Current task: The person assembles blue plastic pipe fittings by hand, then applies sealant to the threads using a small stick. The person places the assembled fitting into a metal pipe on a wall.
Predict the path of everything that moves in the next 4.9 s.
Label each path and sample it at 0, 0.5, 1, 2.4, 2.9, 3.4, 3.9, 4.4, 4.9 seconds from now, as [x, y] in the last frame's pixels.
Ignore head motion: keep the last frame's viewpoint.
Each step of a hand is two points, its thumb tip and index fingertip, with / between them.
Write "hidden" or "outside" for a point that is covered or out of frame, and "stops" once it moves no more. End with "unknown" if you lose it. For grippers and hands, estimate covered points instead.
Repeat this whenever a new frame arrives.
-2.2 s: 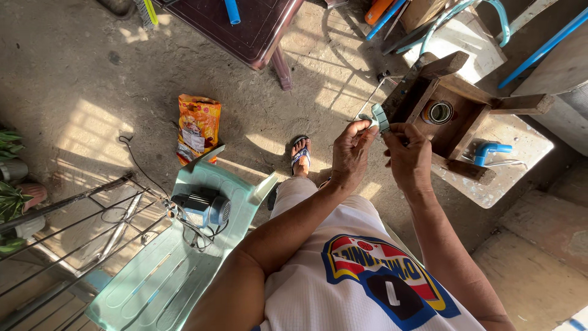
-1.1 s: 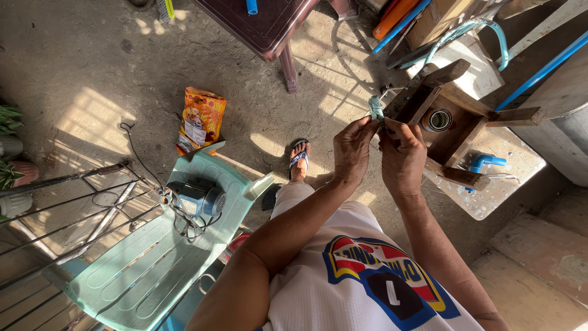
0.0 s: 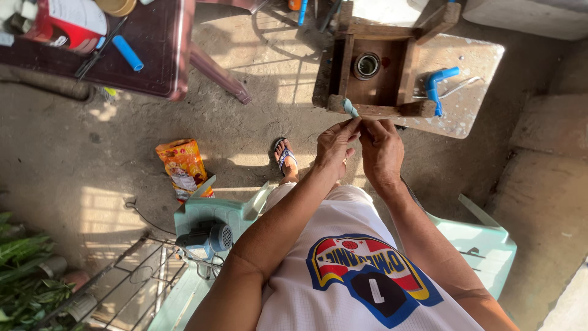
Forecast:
thin metal stick with cloth-wrapped tip: [354, 112] [409, 105] [457, 153] [495, 128] [496, 142] [520, 83] [470, 54] [456, 43] [449, 51]
small blue threaded pipe adapter: [437, 109] [437, 109] [437, 109] [498, 59] [462, 67] [383, 89] [351, 61] [360, 56] [360, 54]
left hand: [357, 122]/[357, 124] [403, 114]/[405, 117] [448, 82]/[441, 86] [522, 58]/[509, 49] [479, 69]/[476, 60] [396, 79]/[398, 75] [367, 55]/[360, 48] [363, 47]/[360, 47] [361, 47]/[359, 48]
right hand: [361, 128]/[360, 119] [414, 114]/[411, 112] [476, 121]/[472, 124] [510, 100]/[505, 103] [511, 113]/[506, 117] [474, 53]/[471, 55] [421, 45]/[422, 59] [413, 46]/[413, 52] [406, 49]/[406, 58]

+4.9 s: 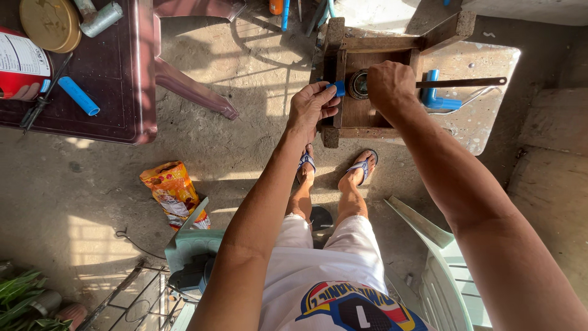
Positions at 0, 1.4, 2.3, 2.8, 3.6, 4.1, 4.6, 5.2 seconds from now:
thin metal stick with cloth-wrapped tip: [432, 84] [440, 110] [427, 90] [457, 97] [449, 110] [448, 112] [451, 116] [415, 88]
small blue threaded pipe adapter: [336, 88] [349, 86] [344, 87] [344, 87] [350, 87] [354, 87] [347, 83] [346, 88]
left hand: [332, 89]/[332, 87] [343, 81]/[343, 87] [339, 83]/[340, 81] [337, 88]/[339, 81] [343, 89]/[343, 80] [347, 91]/[347, 83] [339, 86]/[341, 75] [343, 92]/[345, 83]
right hand: [386, 80]/[386, 90] [376, 92]/[378, 87] [376, 85]/[380, 91] [389, 83]/[392, 88] [380, 91]/[382, 88] [381, 90]/[382, 92] [388, 93]/[386, 87] [371, 88]/[375, 93]

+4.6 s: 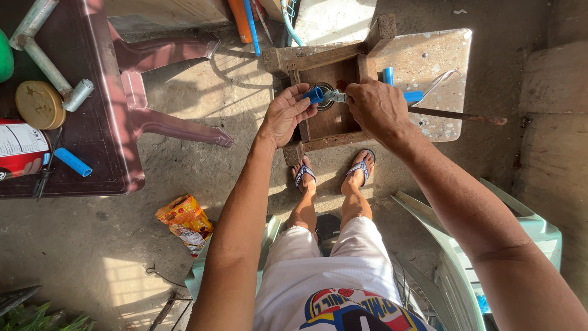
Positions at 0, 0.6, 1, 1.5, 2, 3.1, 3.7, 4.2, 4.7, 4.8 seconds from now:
thin metal stick with cloth-wrapped tip: [415, 110] [385, 87] [420, 99] [411, 118] [412, 116] [418, 118] [445, 112] [479, 128] [490, 114] [491, 113]
small blue threaded pipe adapter: [313, 96] [313, 101] [311, 100] [313, 98] [316, 99] [313, 100] [327, 101] [358, 116] [365, 126] [365, 125]
left hand: [306, 101]/[308, 89] [310, 105]/[312, 96] [304, 102]/[307, 94] [306, 102]/[309, 93] [312, 111]/[307, 100] [303, 96]/[313, 96] [319, 98]/[326, 99] [359, 122]/[353, 111] [364, 124]/[360, 109] [379, 117]/[377, 109]
right hand: [351, 99]/[348, 94] [343, 94]/[347, 98] [356, 92]/[354, 91] [347, 106]/[345, 99] [347, 103]/[348, 103] [352, 106]/[350, 101] [376, 96]/[379, 100] [444, 103]/[441, 103] [484, 109]/[483, 105] [487, 113]/[484, 109]

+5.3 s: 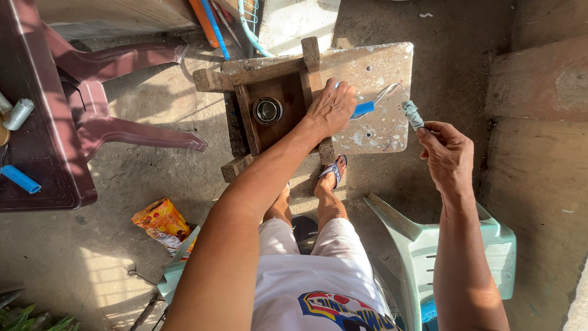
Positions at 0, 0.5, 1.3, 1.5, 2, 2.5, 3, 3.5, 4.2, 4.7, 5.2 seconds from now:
thin metal stick with cloth-wrapped tip: [423, 131] [385, 104] [354, 101] [355, 111] [344, 118] [343, 118] [352, 94] [341, 91] [347, 102] [348, 87] [344, 92]
blue plastic elbow pipe assembly: [355, 109] [204, 109] [229, 112] [234, 111] [234, 112] [233, 112] [229, 111] [223, 118] [228, 119] stops
left hand: [340, 116]/[337, 114] [199, 92]/[220, 89] [240, 104]/[243, 114] [245, 103]/[246, 116] [242, 102]/[245, 114] [241, 100]/[241, 114] [239, 112]/[242, 104] [240, 125]/[236, 111] [245, 127]/[239, 110] [243, 127]/[237, 111] [240, 122]/[239, 110]
right hand: [420, 130]/[419, 125] [318, 97]/[328, 108] [303, 94]/[307, 105] [295, 103]/[297, 103] [284, 111]/[287, 109] [282, 110]/[286, 108] [291, 92]/[296, 96] [298, 93]/[300, 105] [284, 101]/[285, 98] [286, 103]/[286, 101] [299, 95]/[302, 104]

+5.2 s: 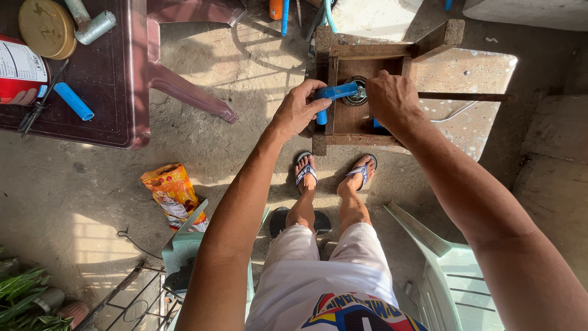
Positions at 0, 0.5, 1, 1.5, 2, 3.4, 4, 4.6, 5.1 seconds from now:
thin metal stick with cloth-wrapped tip: [434, 96] [460, 116] [456, 117] [455, 120] [456, 121] [434, 106] [439, 110] stops
small blue threaded pipe adapter: [377, 122] [377, 122] [377, 122] [377, 122] [377, 122] [377, 122] [381, 111] [385, 100] [385, 101]
blue plastic elbow pipe assembly: [327, 94] [325, 96] [328, 93] [327, 93] [327, 96] [326, 100] [321, 102] [322, 98] [339, 101]
left hand: [329, 101]/[326, 90] [326, 91]/[326, 95] [322, 83]/[324, 93] [320, 79]/[328, 99] [321, 85]/[320, 94] [324, 92]/[328, 97] [316, 92]/[318, 104] [317, 87]/[320, 99] [334, 87]/[334, 103]
right hand: [382, 88]/[383, 99] [391, 97]/[391, 98] [384, 103]/[382, 97] [386, 102]/[386, 99] [389, 98]/[389, 100] [409, 95]/[409, 94] [377, 132]/[379, 128] [389, 103]/[388, 92] [392, 104]/[387, 93]

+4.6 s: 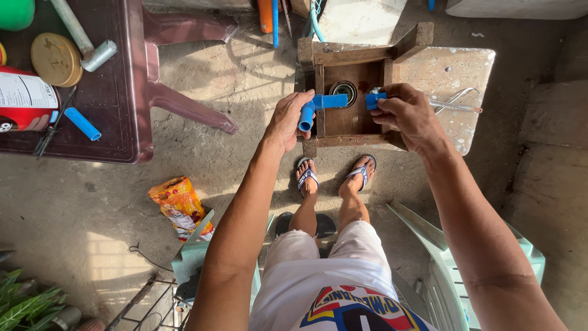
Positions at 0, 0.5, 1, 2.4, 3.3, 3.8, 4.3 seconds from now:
small blue threaded pipe adapter: [376, 100] [375, 101] [375, 106] [375, 113] [365, 113] [359, 110] [360, 97]
blue plastic elbow pipe assembly: [316, 102] [332, 104] [335, 102] [343, 108] [333, 109] [332, 116] [341, 115]
left hand: [310, 92]/[314, 103] [326, 91]/[328, 106] [329, 90]/[334, 101] [339, 94]/[334, 110] [332, 108]/[331, 104] [341, 129]/[330, 109] [341, 129]/[337, 109]
right hand: [381, 102]/[380, 91] [384, 103]/[379, 93] [380, 118]/[380, 101] [373, 124]/[376, 105] [362, 123]/[368, 102] [364, 119]/[369, 100] [341, 154]/[343, 145]

